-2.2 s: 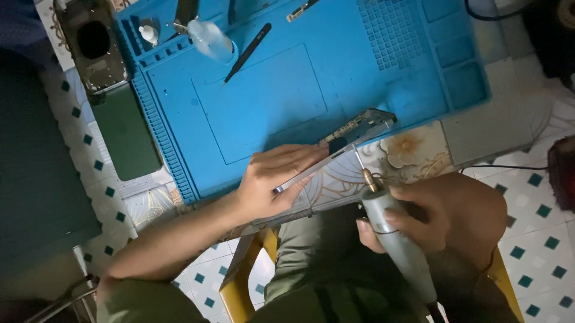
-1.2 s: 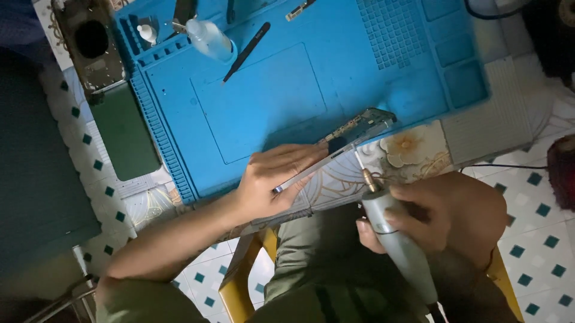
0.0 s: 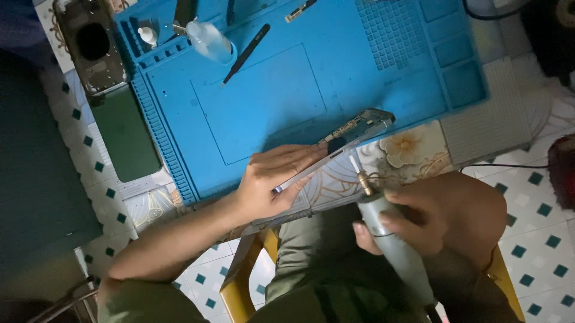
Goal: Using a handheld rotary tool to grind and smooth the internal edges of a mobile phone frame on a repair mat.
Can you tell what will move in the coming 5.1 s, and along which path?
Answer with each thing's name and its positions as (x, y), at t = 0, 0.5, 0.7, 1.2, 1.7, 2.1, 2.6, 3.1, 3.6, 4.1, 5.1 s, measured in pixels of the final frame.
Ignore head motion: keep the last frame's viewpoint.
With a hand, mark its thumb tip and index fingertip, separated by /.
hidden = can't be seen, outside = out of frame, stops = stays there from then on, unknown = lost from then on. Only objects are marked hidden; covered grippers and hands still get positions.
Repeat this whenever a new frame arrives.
right hand: (366, 205)/(369, 234) (367, 204)/(371, 233) (374, 207)/(378, 238) (365, 204)/(368, 234) (383, 231)/(381, 248) (358, 220)/(370, 206) (361, 226)/(370, 209) (368, 231)/(376, 213) (378, 240)/(382, 220) (374, 235)/(375, 214) (375, 219)/(376, 226)

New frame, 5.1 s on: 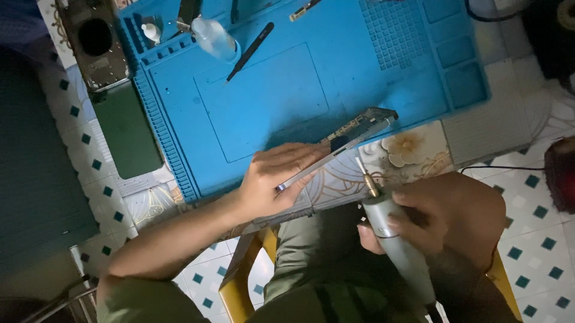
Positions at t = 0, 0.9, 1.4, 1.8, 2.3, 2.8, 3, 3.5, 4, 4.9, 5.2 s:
right hand: (378, 218)/(377, 226) (377, 220)/(373, 218) (384, 228)/(379, 219) (395, 237)/(390, 225) (373, 226)/(371, 211) (368, 227)/(370, 210) (388, 244)/(392, 228) (362, 226)/(370, 210) (362, 224)/(374, 211) (357, 226)/(377, 218) (356, 224)/(377, 214)

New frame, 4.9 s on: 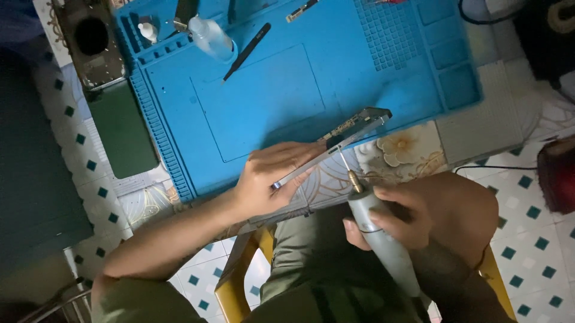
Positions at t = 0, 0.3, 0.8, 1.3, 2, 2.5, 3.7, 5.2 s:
left hand: (313, 166)/(325, 152) (312, 167)/(325, 152) (311, 165)/(325, 150) (314, 166)/(326, 152) (312, 166)/(326, 151) (311, 166)/(324, 151) (314, 181)/(326, 155) (311, 180)/(325, 154)
right hand: (352, 225)/(372, 217) (352, 223)/(372, 213) (353, 224)/(370, 217) (353, 225)/(373, 211) (356, 215)/(362, 221) (357, 210)/(354, 226) (346, 210)/(353, 215) (353, 228)/(355, 231)

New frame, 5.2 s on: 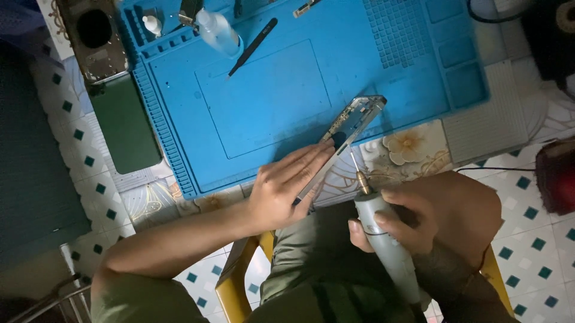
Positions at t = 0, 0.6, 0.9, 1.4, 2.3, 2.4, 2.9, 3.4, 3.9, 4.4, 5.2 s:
metal phone frame: (341, 141) (341, 141) (341, 138) (354, 157) (352, 152) stops
grey handheld rotary tool: (385, 239) (386, 239) (391, 245) (420, 245) (396, 250) stops
left hand: (320, 177)/(335, 152) (320, 176)/(336, 151) (319, 175)/(334, 151) (326, 186)/(341, 170) (327, 179)/(340, 165) stops
right hand: (361, 226)/(365, 229) (347, 225)/(365, 220) (359, 227)/(369, 231) (410, 225)/(386, 197) (384, 222)/(364, 205) (384, 223)/(363, 206) (382, 225)/(362, 211) (384, 228)/(364, 219) (381, 229)/(362, 223) (383, 230)/(364, 228) (376, 225)/(359, 230)

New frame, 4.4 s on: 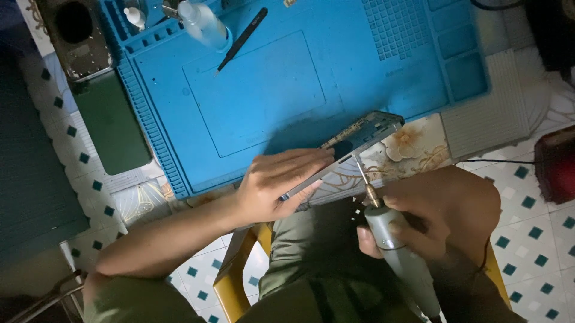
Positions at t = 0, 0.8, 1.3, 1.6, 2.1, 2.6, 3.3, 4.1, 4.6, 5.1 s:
right hand: (379, 229)/(360, 227) (372, 225)/(355, 229) (379, 229)/(363, 237) (374, 226)/(359, 237) (377, 227)/(364, 242) (378, 225)/(366, 244) (386, 219)/(372, 243) (379, 216)/(367, 241) stops

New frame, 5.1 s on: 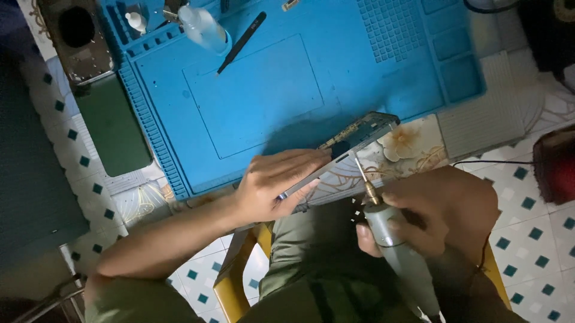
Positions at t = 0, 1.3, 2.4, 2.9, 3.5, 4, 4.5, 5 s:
right hand: (374, 213)/(366, 240) (375, 212)/(370, 242) (380, 206)/(373, 235) (389, 223)/(388, 214) (376, 224)/(376, 225) (383, 224)/(373, 229) (379, 223)/(380, 257) (398, 219)/(373, 204)

